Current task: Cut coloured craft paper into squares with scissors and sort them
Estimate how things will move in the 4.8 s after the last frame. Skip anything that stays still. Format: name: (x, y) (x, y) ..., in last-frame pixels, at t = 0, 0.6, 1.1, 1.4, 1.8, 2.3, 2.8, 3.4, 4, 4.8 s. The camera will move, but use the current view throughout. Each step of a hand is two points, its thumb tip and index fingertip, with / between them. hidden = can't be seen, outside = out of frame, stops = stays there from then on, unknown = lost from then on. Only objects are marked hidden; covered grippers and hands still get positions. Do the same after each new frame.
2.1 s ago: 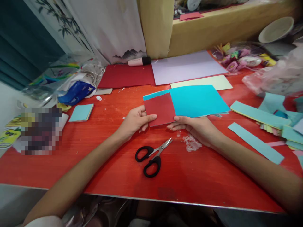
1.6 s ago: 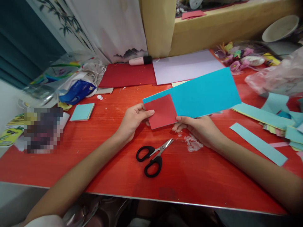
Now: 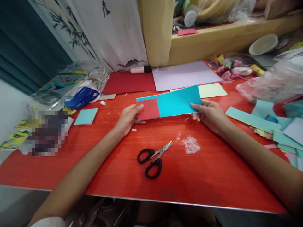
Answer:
red paper square: (149, 110) (146, 111) (146, 111) (144, 110) (142, 109) (141, 108) (140, 107) (137, 105) (144, 110) (146, 112)
black-handled scissors: (156, 156) (156, 156) (156, 156) (156, 156) (147, 153) (150, 139) (161, 134) (175, 128) (176, 129) (175, 130)
stack of blue paper sheets: (176, 102) (174, 103) (175, 102) (169, 100) (168, 97) (164, 97) (164, 95) (166, 81) (179, 86) (181, 87)
left hand: (143, 106)/(144, 108) (148, 112)/(150, 115) (150, 114)/(148, 115) (148, 112)/(148, 113) (145, 110)/(147, 111) (144, 109)/(145, 110) (143, 108)/(144, 112) (140, 106)/(141, 108) (148, 112)/(148, 113) (149, 113)/(149, 116)
right hand: (190, 106)/(193, 107) (189, 107)/(193, 107) (188, 106)/(191, 106) (200, 99)/(203, 91) (149, 170)/(151, 172) (150, 153)/(160, 145) unknown

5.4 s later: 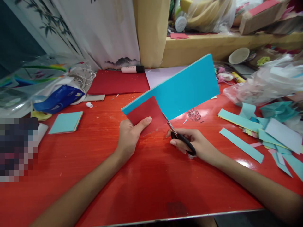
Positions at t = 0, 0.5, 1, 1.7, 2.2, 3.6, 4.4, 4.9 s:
red paper square: (147, 116) (149, 118) (150, 119) (152, 121) (153, 122) (155, 124) (158, 127) (160, 129)
stack of blue paper sheets: (186, 89) (187, 93) (188, 94) (187, 99) (187, 101) (188, 106) (185, 109) (178, 110)
left hand: (151, 117)/(150, 121) (154, 119)/(153, 121) (155, 119)/(154, 121) (156, 122)/(155, 122) (157, 123)/(157, 125) (159, 125)/(159, 128) (162, 128)/(161, 132) (164, 130)/(163, 130)
right hand: (168, 143)/(169, 141) (168, 142)/(172, 143) (168, 143)/(178, 143) (167, 141)/(169, 141) (167, 140)/(176, 144) (165, 138)/(179, 148) stops

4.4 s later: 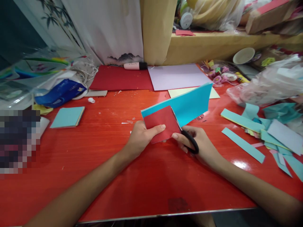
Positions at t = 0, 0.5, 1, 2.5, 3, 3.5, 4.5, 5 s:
red paper square: (161, 124) (163, 126) (164, 127) (166, 130) (164, 132) (172, 123) (150, 107) (154, 111)
black-handled scissors: (182, 131) (183, 131) (182, 130) (183, 129) (185, 124) (199, 118) (182, 132) (183, 130)
stack of blue paper sheets: (190, 106) (184, 107) (184, 106) (187, 107) (191, 107) stops
stack of blue paper squares: hidden hidden hidden hidden (164, 115) (183, 113) (163, 98) (169, 103)
left hand: (166, 125)/(164, 129) (168, 127)/(167, 127) (169, 128)/(170, 129) (170, 131)/(172, 128) (169, 134)/(173, 130) (167, 124)/(169, 127) (156, 113)/(158, 119) (160, 117)/(161, 124)
right hand: (170, 136)/(186, 145) (170, 134)/(183, 145) (170, 133)/(181, 144) (170, 132)/(180, 141) (176, 125)/(182, 138) (182, 122)/(185, 119) (174, 139)/(175, 140) (175, 136)/(174, 138)

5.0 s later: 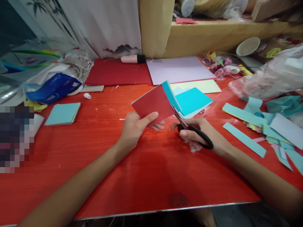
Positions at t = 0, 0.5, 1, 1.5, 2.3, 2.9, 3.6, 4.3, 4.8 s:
red paper square: (153, 106) (153, 106) (153, 106) (153, 106) (156, 110) (158, 112) (161, 115) (163, 117) (164, 118)
narrow blue paper offcut strips: hidden hidden hidden hidden (173, 102) (174, 103) (178, 106) (179, 109) (183, 111)
left hand: (159, 112)/(161, 120) (159, 112)/(160, 121) (160, 112)/(161, 122) (159, 112)/(161, 121) (162, 116)/(163, 127) (164, 118)/(165, 130) (165, 121)/(167, 133) (168, 123)/(167, 134) (170, 126)/(169, 136)
right hand: (175, 132)/(175, 134) (175, 133)/(177, 135) (175, 134)/(177, 135) (171, 133)/(180, 136) (171, 131)/(181, 138) (169, 130)/(179, 137) (170, 130)/(185, 137) (169, 129)/(186, 136) (171, 125)/(184, 136)

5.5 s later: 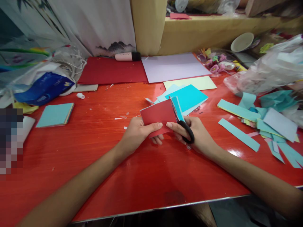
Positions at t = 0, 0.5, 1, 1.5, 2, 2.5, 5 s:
red paper square: (159, 117) (139, 104) (143, 105) (150, 109) (161, 115) (163, 117) (113, 102)
black-handled scissors: (181, 122) (202, 108) (235, 103) (174, 141) stops
narrow blue paper offcut strips: (178, 109) (195, 107) (211, 104) (214, 105) stops
left hand: (164, 123)/(163, 134) (145, 108)/(147, 118) (148, 109)/(150, 120) (153, 113)/(152, 129) (164, 132)/(158, 101) (163, 133)/(158, 103) (60, 111)/(53, 116)
right hand: (166, 125)/(181, 137) (198, 98)/(191, 113) (216, 108)/(211, 112) (168, 111)/(162, 110) (167, 112)/(166, 117) (168, 113)/(170, 119) (166, 115)/(170, 122)

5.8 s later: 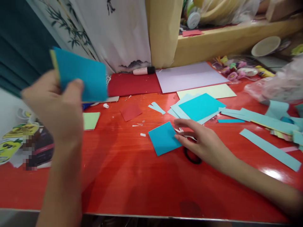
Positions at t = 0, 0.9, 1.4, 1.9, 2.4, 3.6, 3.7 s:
stack of blue and yellow paper squares: (80, 77) (193, 127) (194, 130) (194, 133) (194, 133) (188, 133) (188, 134)
left hand: (87, 88)/(80, 100) (187, 147)/(193, 135) (186, 141)/(193, 136) (191, 161)/(196, 131) (183, 150)/(192, 136) (183, 147)/(186, 134) (183, 146)/(185, 134)
right hand: (176, 137)/(173, 124) (180, 138)/(176, 116) (183, 138)/(174, 120) (188, 131)/(174, 121) (191, 125)/(175, 124) (191, 121)/(182, 125) (191, 122)/(183, 126)

